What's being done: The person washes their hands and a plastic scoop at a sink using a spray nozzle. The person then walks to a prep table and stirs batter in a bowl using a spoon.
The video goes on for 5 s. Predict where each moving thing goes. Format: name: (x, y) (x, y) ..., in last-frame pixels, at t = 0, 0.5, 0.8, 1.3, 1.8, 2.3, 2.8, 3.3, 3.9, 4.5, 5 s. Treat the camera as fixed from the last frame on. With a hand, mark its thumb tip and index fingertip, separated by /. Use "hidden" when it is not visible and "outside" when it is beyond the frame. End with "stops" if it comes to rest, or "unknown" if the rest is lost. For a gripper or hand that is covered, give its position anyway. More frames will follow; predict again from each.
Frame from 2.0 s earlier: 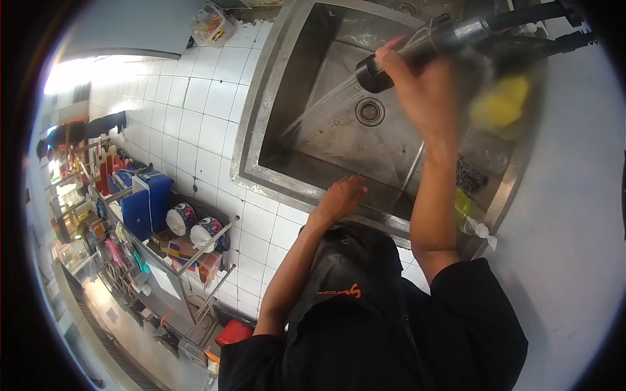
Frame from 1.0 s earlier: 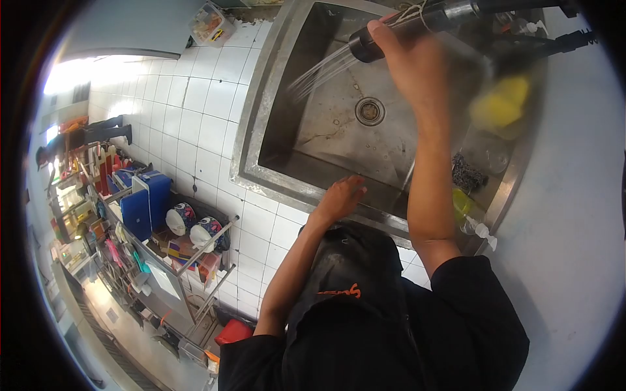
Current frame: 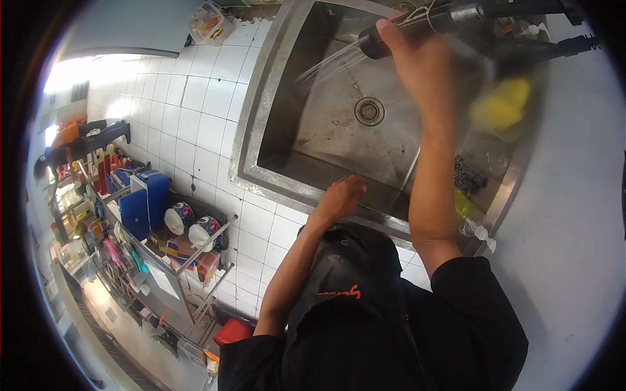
black spray nozzle: (419, 25) (420, 39) (420, 36) (418, 37) (455, 98) (476, 117) (458, 102) (458, 105) (481, 99) (488, 96) (501, 74)
left hand: (363, 188)/(361, 181) (359, 171)/(350, 187) (362, 174)/(350, 190) (360, 175)/(349, 189) (361, 198)/(347, 212) (342, 185)/(339, 191) (341, 183)/(342, 180) stops
right hand: (382, 24)/(390, 27) (384, 37)/(391, 44) (383, 36)/(391, 41) (380, 36)/(389, 43) (424, 106)/(430, 105) (447, 128)/(454, 123) (426, 112)/(430, 112) (427, 113)/(432, 113) (456, 107)/(462, 103) (467, 103)/(474, 99) (471, 83)/(480, 76)

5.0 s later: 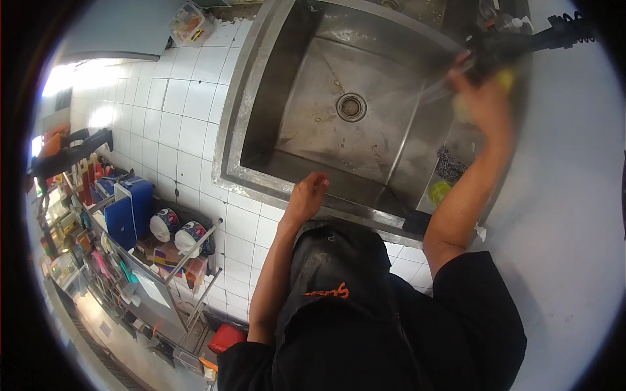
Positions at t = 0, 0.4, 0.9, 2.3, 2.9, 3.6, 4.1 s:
black spray nozzle: (483, 64) (469, 72) (457, 60) (453, 53) (425, 24) (429, 30) (431, 29)
right hand: (454, 72)/(462, 66) (444, 79)/(453, 71) (431, 67)/(439, 58) (428, 57)/(436, 46) (395, 22)/(403, 16) (401, 30)/(409, 25) (401, 27)/(411, 22)

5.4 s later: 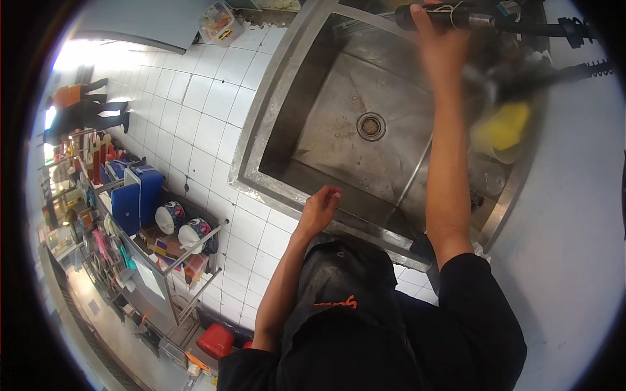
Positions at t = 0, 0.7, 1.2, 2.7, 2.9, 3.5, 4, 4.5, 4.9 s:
black spray nozzle: (444, 18) (437, 25) (435, 32) (459, 34) (460, 35) (460, 36) (457, 44) (457, 51) (458, 53)
right hand: (419, 7)/(426, 7) (408, 14)/(416, 14) (401, 27)/(408, 26) (431, 29)/(449, 25) (433, 29)/(448, 26) (433, 31)/(449, 27) (434, 40)/(442, 40) (435, 46)/(442, 49) (435, 48)/(443, 51)

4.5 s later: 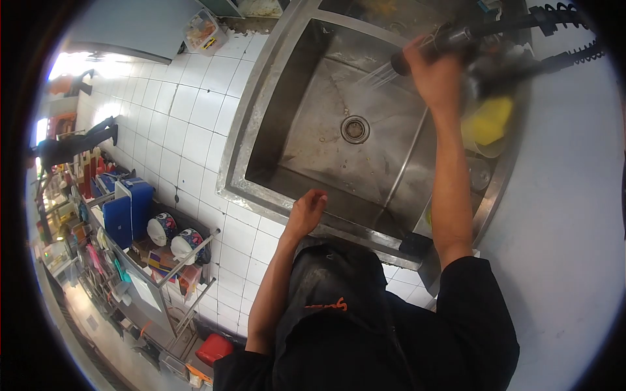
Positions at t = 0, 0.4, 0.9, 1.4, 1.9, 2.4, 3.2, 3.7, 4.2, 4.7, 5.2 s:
black spray nozzle: (431, 49) (432, 51) (430, 49) (433, 52) (436, 56) (425, 50) (430, 58) (422, 59) (411, 64) (407, 56) (424, 63)
left hand: (325, 197)/(323, 195) (324, 196)/(322, 193) (324, 197)/(322, 194) (324, 198)/(322, 195) (324, 197)/(322, 194) (324, 197)/(322, 195) (323, 197)/(321, 194) (272, 192)/(279, 190) (253, 264)/(256, 262) (285, 301)/(290, 300) (281, 290)/(287, 289)
right hand: (409, 46)/(417, 49) (409, 48)/(418, 51) (407, 46)/(414, 45) (411, 50)/(419, 50) (414, 55)/(419, 56) (400, 48)/(408, 48) (402, 57)/(409, 57) (391, 59)/(396, 60) (377, 64)/(379, 67) (375, 54)/(378, 55) (395, 63)/(400, 65)

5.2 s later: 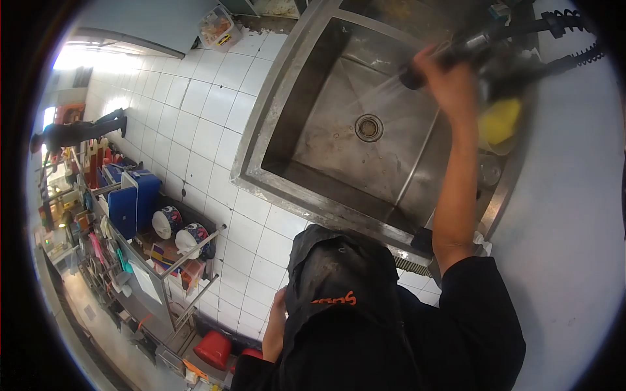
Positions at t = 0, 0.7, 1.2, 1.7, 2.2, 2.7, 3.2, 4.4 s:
black spray nozzle: (445, 59) (440, 57) (433, 51) (435, 45) (440, 59) (445, 74) (454, 95) (444, 87)
left hand: (289, 285)/(294, 284) (288, 284)/(295, 285) (289, 289)/(296, 290) (290, 294)/(296, 296) (290, 295)/(296, 297) (290, 298)/(297, 300) (290, 299)/(297, 302) (274, 272)/(277, 273)
right hand: (420, 57)/(423, 60) (412, 55)/(414, 57) (403, 46)/(404, 50) (406, 40)/(409, 43) unknown

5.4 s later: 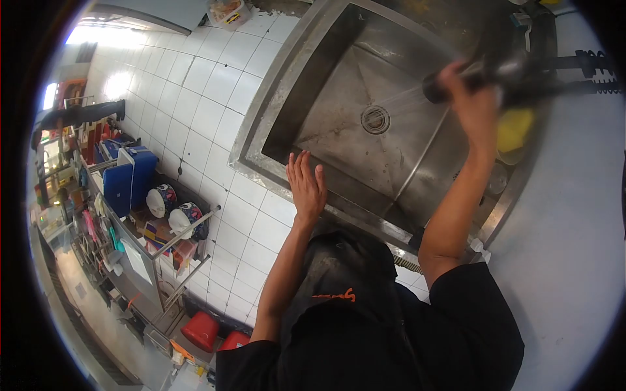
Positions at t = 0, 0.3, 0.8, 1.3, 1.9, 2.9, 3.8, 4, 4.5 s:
black spray nozzle: (472, 77) (469, 80) (460, 78) (461, 77) (482, 82) (459, 76) (471, 77) (464, 78) (490, 123)
right hand: (447, 71)/(448, 74) (444, 72)/(444, 74) (430, 68)/(432, 69) (431, 65)/(431, 67) (456, 74)/(459, 76) (429, 65)/(429, 67) (444, 70)/(445, 73) (437, 73)/(436, 73) (467, 129)/(469, 124)

